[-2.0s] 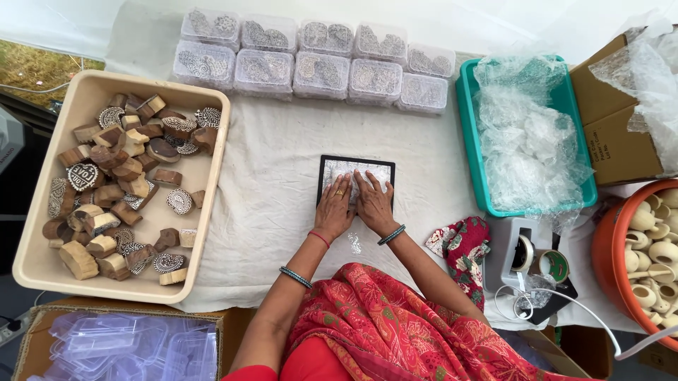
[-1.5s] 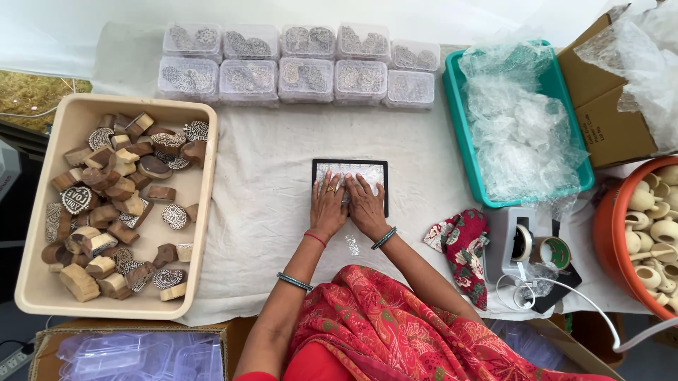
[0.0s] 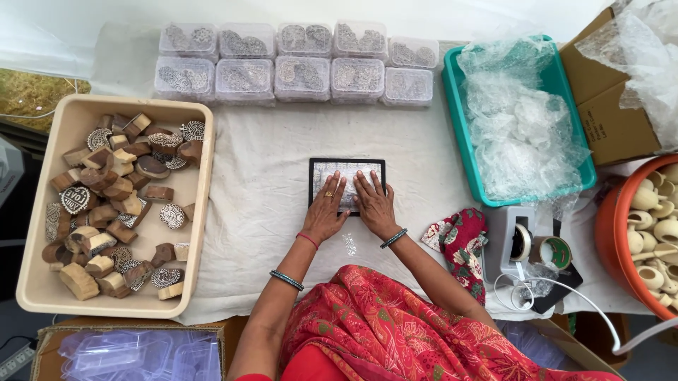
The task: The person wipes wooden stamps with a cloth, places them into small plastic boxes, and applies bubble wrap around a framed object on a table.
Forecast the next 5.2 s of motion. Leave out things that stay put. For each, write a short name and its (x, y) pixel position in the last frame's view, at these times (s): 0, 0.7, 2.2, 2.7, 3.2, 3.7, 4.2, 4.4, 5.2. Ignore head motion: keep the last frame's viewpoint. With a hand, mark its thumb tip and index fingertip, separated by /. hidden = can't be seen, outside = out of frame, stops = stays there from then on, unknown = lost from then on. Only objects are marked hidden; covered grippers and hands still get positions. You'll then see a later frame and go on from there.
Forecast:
left hand: (349, 212)/(344, 177) (351, 214)/(345, 180) (351, 214)/(347, 180) (350, 215)/(347, 181) (350, 216)/(346, 180) (360, 218)/(347, 179) (362, 224)/(347, 185) (361, 224)/(346, 187) (355, 226)/(345, 191)
right hand: (354, 197)/(355, 177) (376, 184)/(380, 170) (514, 273)/(511, 274) (529, 287)/(527, 291) (514, 289)/(513, 291) (527, 286)/(530, 288) (459, 324)/(469, 329) (401, 235)/(406, 233) (335, 183)/(344, 177)

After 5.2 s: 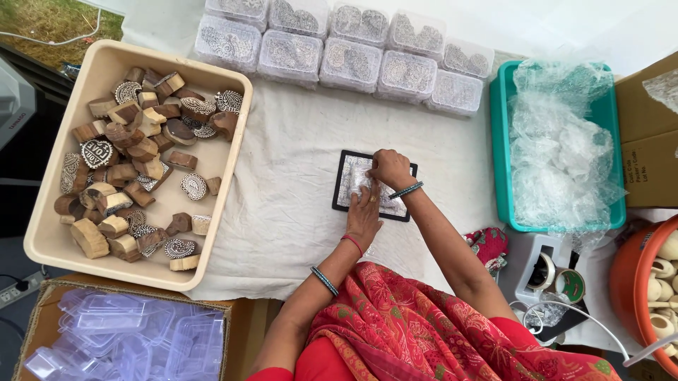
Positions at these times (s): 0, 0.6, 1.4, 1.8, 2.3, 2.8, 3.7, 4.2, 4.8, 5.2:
left hand: (380, 221)/(376, 184) (378, 219)/(376, 184) (376, 209)/(374, 186) (361, 193)/(365, 182) (371, 191)/(365, 184) (368, 186)/(365, 188) (364, 196)/(369, 171) (367, 195)/(370, 180) (365, 202)/(370, 185) (366, 202)/(368, 187)
right hand: (367, 175)/(377, 170) (369, 181)/(390, 175) (387, 199)/(381, 184) (389, 198)/(381, 183) (388, 197)/(381, 183) (389, 199)/(380, 182) (390, 203)/(374, 183) (391, 203)/(375, 181) (452, 333)/(450, 329) (558, 328)/(557, 327)

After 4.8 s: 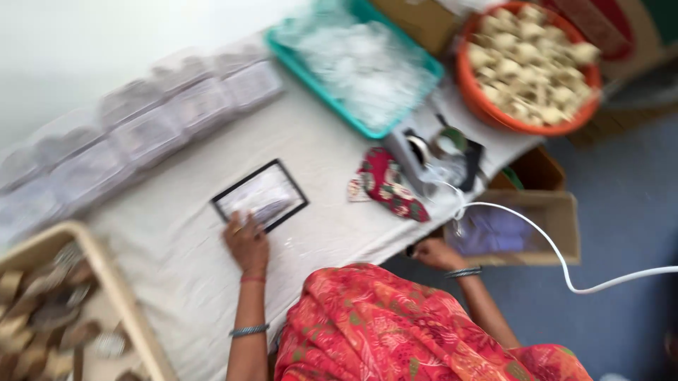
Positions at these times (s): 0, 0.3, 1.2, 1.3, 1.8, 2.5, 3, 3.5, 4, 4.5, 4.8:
left hand: (261, 227)/(251, 212) (261, 227)/(252, 214) (260, 232)/(250, 214) (259, 232)/(250, 213) (260, 233)/(250, 214) (265, 234)/(250, 213) (265, 238)/(251, 213) stops
right hand: (417, 253)/(415, 251) (469, 183)/(469, 182) (445, 164)/(444, 166) (448, 169)/(449, 173) (445, 185)/(446, 187) (327, 218)/(331, 214) (248, 211)/(249, 208) (242, 213)/(242, 211) (250, 211)/(252, 202) (254, 208)/(262, 196) (259, 199)/(262, 186)

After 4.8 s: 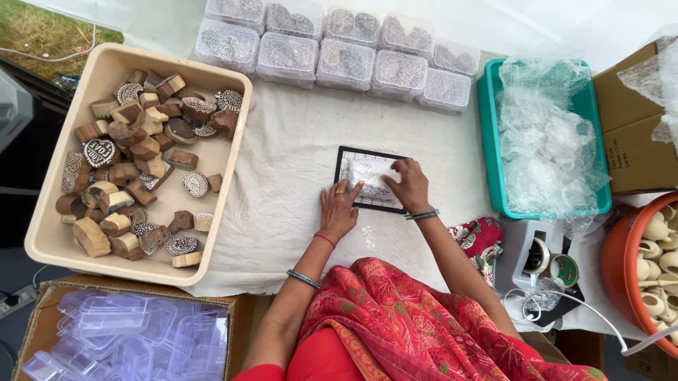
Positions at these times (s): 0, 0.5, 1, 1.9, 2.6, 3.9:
left hand: (352, 209)/(361, 182) (366, 183)/(363, 163) (380, 203)/(386, 182) (392, 196)/(388, 176) (389, 198)/(390, 176) (392, 208)/(393, 177)
right hand: (382, 176)/(393, 169) (402, 178)/(402, 170) (403, 179)/(399, 171) (521, 349)/(520, 346) (525, 290)/(523, 291) (500, 337)/(500, 336)

